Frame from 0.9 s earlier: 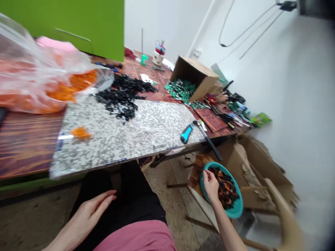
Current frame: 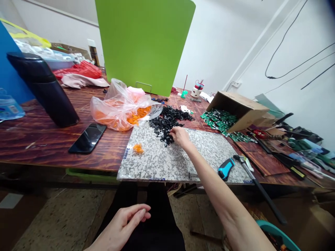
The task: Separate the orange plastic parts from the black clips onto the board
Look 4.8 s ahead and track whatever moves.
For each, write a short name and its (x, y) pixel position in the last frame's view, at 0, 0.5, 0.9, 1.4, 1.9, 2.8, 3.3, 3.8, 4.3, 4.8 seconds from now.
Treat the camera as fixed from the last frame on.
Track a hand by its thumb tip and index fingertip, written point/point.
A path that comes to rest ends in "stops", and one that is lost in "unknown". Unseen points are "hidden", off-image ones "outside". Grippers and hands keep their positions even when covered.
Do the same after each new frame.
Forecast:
black plastic clip: (171, 134) (154, 163) (145, 175) (144, 180) (143, 178) (144, 179) (145, 180) (144, 180) (143, 181) (140, 188)
left hand: (144, 210)/(151, 208) (142, 168)/(155, 172) (141, 173)/(146, 173) (141, 176)/(147, 175) (141, 179)/(148, 176) (142, 183)/(148, 176) (143, 184)/(148, 178) (141, 181)/(146, 178) (139, 182)/(146, 180) (140, 191)/(144, 201)
right hand: (171, 133)/(170, 134) (164, 163)/(160, 163) (177, 155)/(175, 155) (193, 152)/(193, 154) (150, 185)/(146, 186) (145, 191)/(141, 195) (146, 191)/(141, 197) (144, 193)/(141, 195) (143, 192)/(140, 194) (145, 192)/(145, 192)

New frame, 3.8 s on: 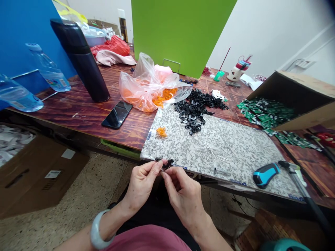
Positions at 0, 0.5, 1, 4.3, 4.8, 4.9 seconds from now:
black plastic clip: (166, 164) (165, 164) (161, 170) hidden hidden hidden
left hand: (163, 164)/(168, 162) (162, 164)/(168, 164) (162, 173)/(164, 183) unknown

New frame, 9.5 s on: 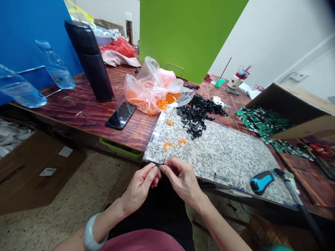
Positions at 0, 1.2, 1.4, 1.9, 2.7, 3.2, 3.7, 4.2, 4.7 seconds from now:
black plastic clip: (159, 166) (163, 165) (163, 166) (164, 171) (165, 180) (168, 180) (187, 197) hidden hidden
curved orange plastic part: (168, 145) (162, 164) (163, 165) (164, 172) (164, 183) (167, 180) (190, 197) hidden hidden
left hand: (158, 169)/(158, 181) (162, 170)/(163, 178) (162, 171)/(164, 179) (161, 176)/(163, 184) (161, 185)/(161, 195) (162, 182)/(163, 192) (183, 202)/(183, 203) (181, 204)/(182, 199) (185, 198)/(186, 198)
right hand: (162, 167)/(165, 175) (169, 167)/(168, 167) (169, 168)/(168, 167) (166, 175)/(165, 166) (166, 184)/(165, 182) (167, 188)/(167, 173) (191, 199)/(188, 197) outside (239, 167)/(233, 163)

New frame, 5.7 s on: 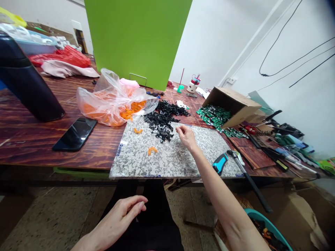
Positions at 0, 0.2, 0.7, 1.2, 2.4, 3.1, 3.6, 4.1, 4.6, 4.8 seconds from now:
black plastic clip: hidden (172, 135) (148, 159) (140, 186) (137, 175) (139, 179) (140, 179) (137, 180) (137, 189) (136, 191)
left hand: (144, 203)/(149, 202) (142, 203)/(148, 202) (138, 181)/(150, 176) (137, 183)/(144, 187) (133, 179)/(143, 188) (135, 182)/(145, 188) (137, 183)/(145, 185) (134, 182)/(140, 186) (136, 191)/(133, 209) (137, 196)/(135, 213)
right hand: (176, 128)/(175, 132) (172, 137)/(171, 135) (158, 161)/(156, 161) (150, 184)/(145, 186) (139, 187)/(137, 189) (141, 189)/(139, 194) (140, 189)/(138, 195) (139, 187)/(141, 191) (142, 192)/(142, 193) (141, 197)/(144, 197)

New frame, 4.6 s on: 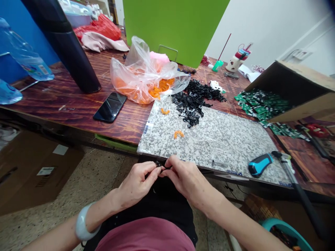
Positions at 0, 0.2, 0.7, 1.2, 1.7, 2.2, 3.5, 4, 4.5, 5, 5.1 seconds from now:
black plastic clip: (161, 167) (160, 168) (163, 167) (162, 163) (162, 161) (161, 157) (161, 160) (156, 169) (155, 181) (154, 193) (154, 196)
left hand: (160, 169)/(157, 183) (161, 173)/(159, 187) (159, 164)/(163, 171) (159, 163)/(160, 177) (160, 161)/(167, 166) (160, 160)/(162, 171) (160, 162)/(164, 170) (161, 173)/(164, 185) unknown
right hand: (166, 171)/(166, 172) (165, 176)/(168, 176) (167, 174)/(171, 165) (164, 172)/(166, 161) (166, 165)/(163, 159) (164, 166)/(162, 168) (166, 166)/(165, 169) (165, 176)/(167, 181) unknown

